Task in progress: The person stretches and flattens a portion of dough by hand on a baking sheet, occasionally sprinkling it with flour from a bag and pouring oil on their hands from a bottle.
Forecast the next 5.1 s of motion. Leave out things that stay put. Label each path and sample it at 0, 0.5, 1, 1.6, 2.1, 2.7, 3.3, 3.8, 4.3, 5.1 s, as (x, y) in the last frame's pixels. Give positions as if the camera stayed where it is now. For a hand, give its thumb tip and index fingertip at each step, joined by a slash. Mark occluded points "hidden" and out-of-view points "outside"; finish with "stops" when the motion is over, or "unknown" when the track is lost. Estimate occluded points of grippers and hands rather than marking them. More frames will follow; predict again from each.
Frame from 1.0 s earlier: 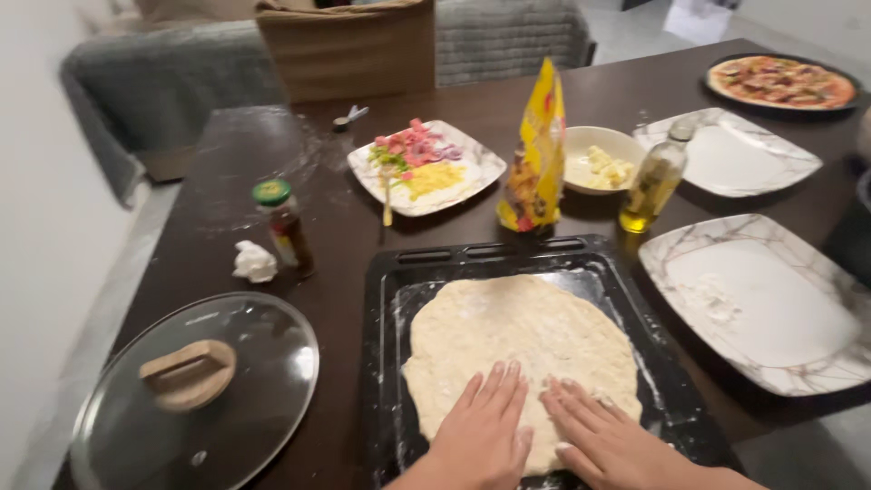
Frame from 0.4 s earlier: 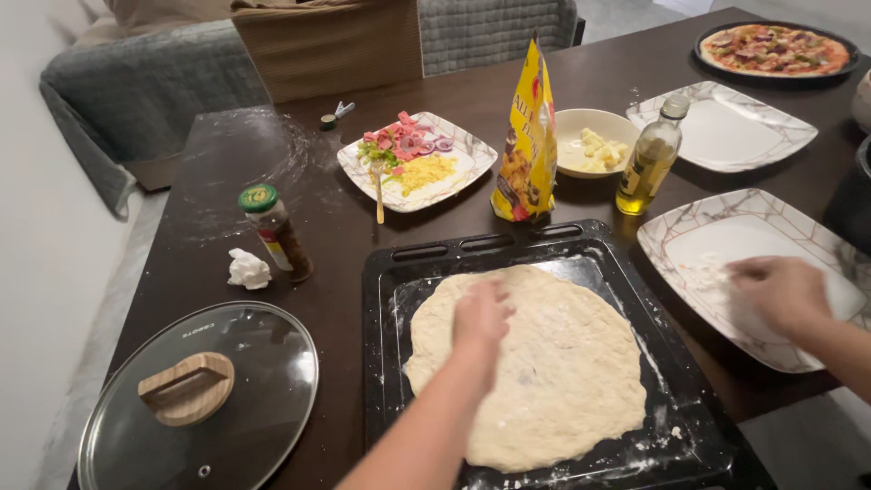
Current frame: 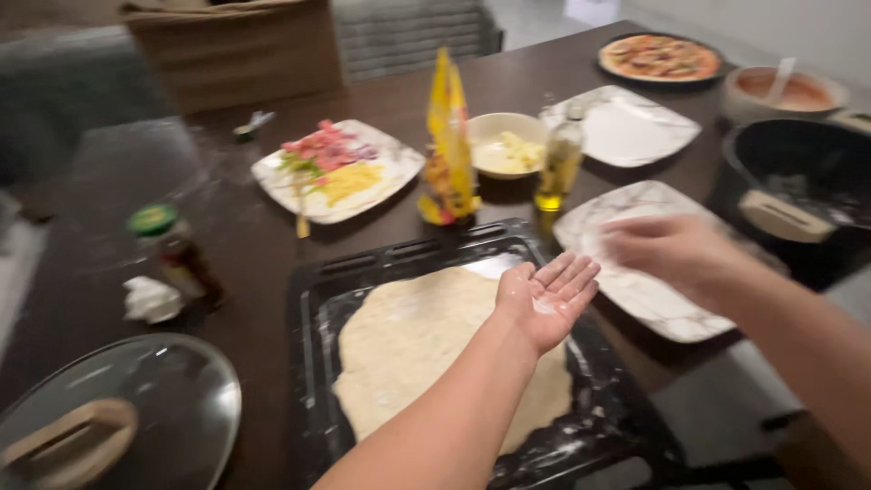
flattened pizza dough: (449, 361) (449, 361) (454, 361) (456, 373) (443, 384) (460, 386) (463, 369) (454, 369) (451, 368) (442, 354)
left hand: (531, 267)/(573, 255) (528, 241)/(547, 251) (393, 393)/(363, 350) (431, 429)/(410, 378) (403, 459)/(370, 406) (413, 463)/(382, 427) (408, 397)/(371, 350) (412, 403)/(399, 351) (447, 415)/(437, 372) (459, 349)/(467, 308)
right hand: (616, 242)/(603, 233) (557, 274)/(533, 255) (410, 391)/(396, 339) (473, 433)/(449, 383) (384, 423)/(372, 369) (372, 388)/(355, 355) (398, 348)/(374, 311) (456, 387)/(434, 343) (485, 423)/(462, 375) (474, 349)/(481, 309)

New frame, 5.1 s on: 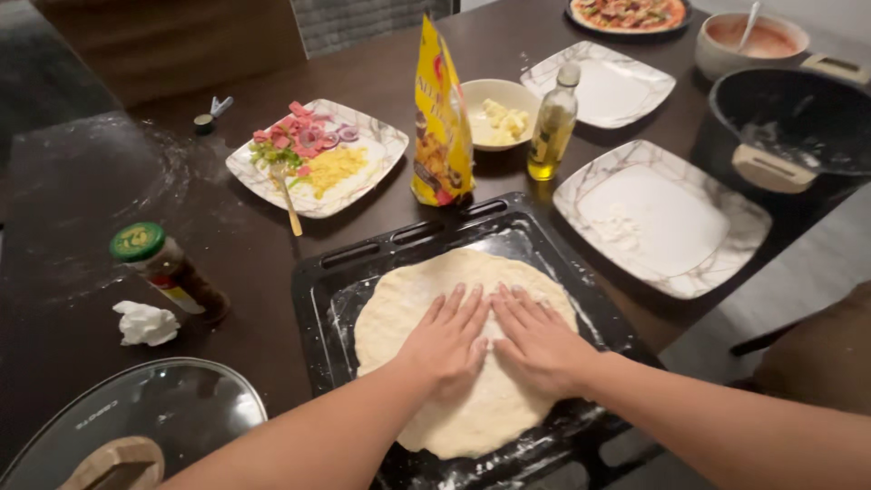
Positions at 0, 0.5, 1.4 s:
left hand: (484, 341)/(484, 297) (480, 370)/(478, 330) (467, 376)/(463, 328)
right hand: (499, 338)/(498, 296) (499, 338)/(486, 297) (528, 329)/(529, 276)

